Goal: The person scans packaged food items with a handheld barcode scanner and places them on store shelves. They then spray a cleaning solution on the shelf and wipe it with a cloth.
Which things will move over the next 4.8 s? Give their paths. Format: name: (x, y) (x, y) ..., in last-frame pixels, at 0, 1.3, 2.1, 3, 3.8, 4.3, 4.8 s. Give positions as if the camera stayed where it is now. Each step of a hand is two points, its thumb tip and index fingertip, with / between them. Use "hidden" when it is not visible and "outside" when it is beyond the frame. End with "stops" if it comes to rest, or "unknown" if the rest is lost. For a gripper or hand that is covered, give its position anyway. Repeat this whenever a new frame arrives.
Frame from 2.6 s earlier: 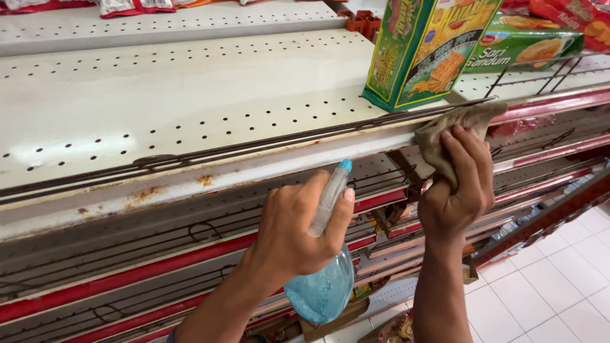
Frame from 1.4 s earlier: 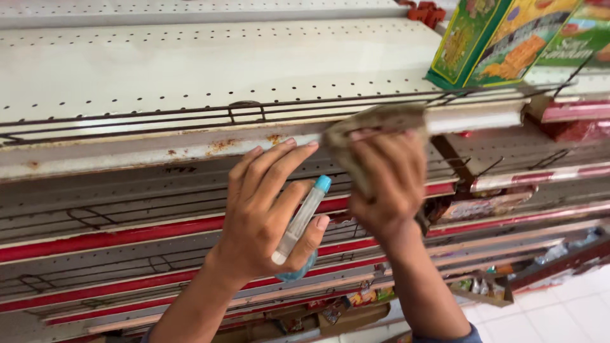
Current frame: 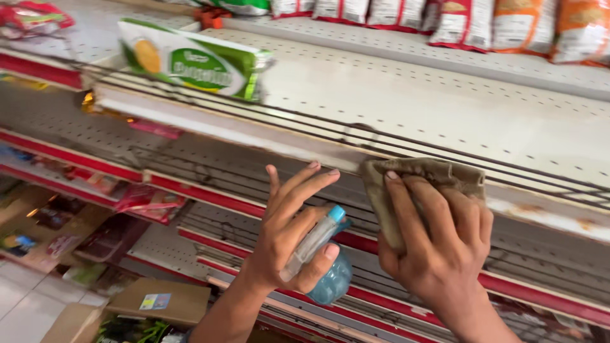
blue spray bottle: (324, 259) (144, 213) (274, 244) (570, 327) (564, 330) (371, 269) (197, 227)
olive-brown cleaning cloth: (415, 189) (167, 123) (317, 158) outside outside (437, 174) (232, 124)
left hand: (330, 247)/(333, 216) (126, 182)/(137, 168) (278, 234)/(278, 207) outside/(594, 296) (607, 341)/(589, 299) (384, 262)/(377, 230) (193, 211)/(198, 192)
right hand: (397, 216)/(394, 178) (142, 153)/(120, 103) (317, 197)/(291, 151) outside outside (415, 212)/(399, 171) (214, 162)/(184, 117)

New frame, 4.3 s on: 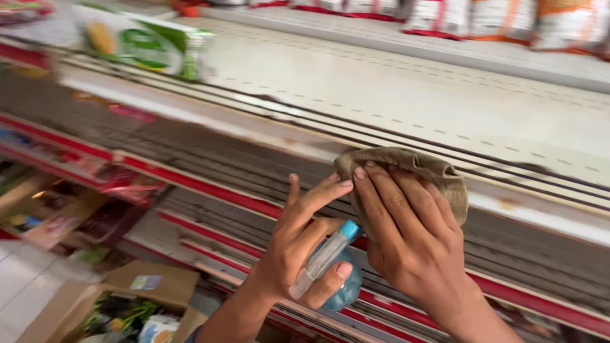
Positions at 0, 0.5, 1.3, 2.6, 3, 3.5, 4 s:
blue spray bottle: (334, 269) (170, 221) (76, 197) (124, 295) (137, 251) (123, 226) (128, 231)
olive-brown cleaning cloth: (400, 176) (204, 121) (86, 97) (184, 233) (153, 170) (150, 163) (161, 169)
left hand: (344, 262)/(345, 230) (165, 205)/(175, 187) (61, 170)/(84, 154) (135, 257)/(146, 257) (125, 222)/(140, 209) (107, 203)/(123, 185) (118, 207)/(132, 185)
right hand: (379, 214)/(361, 172) (188, 158)/(158, 114) (67, 123)/(34, 89) (191, 229)/(191, 221) (155, 193)/(129, 173) (148, 190)/(129, 158) (156, 192)/(132, 161)

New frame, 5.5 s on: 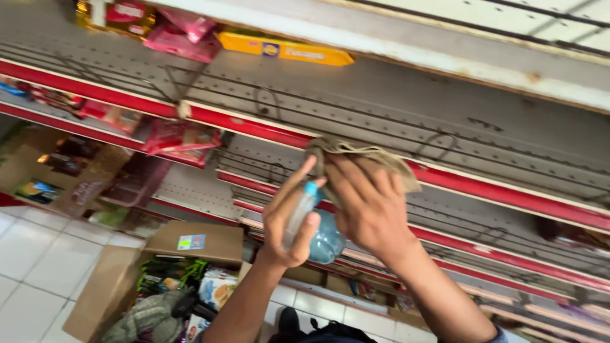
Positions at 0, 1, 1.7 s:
blue spray bottle: (319, 229) (386, 247) (198, 218)
olive-brown cleaning cloth: (362, 166) (441, 187) (241, 142)
left hand: (312, 212)/(316, 179) (395, 237)/(395, 197) (197, 195)/(196, 156)
right hand: (344, 197)/(333, 165) (417, 212)/(413, 182) (221, 162)/(196, 136)

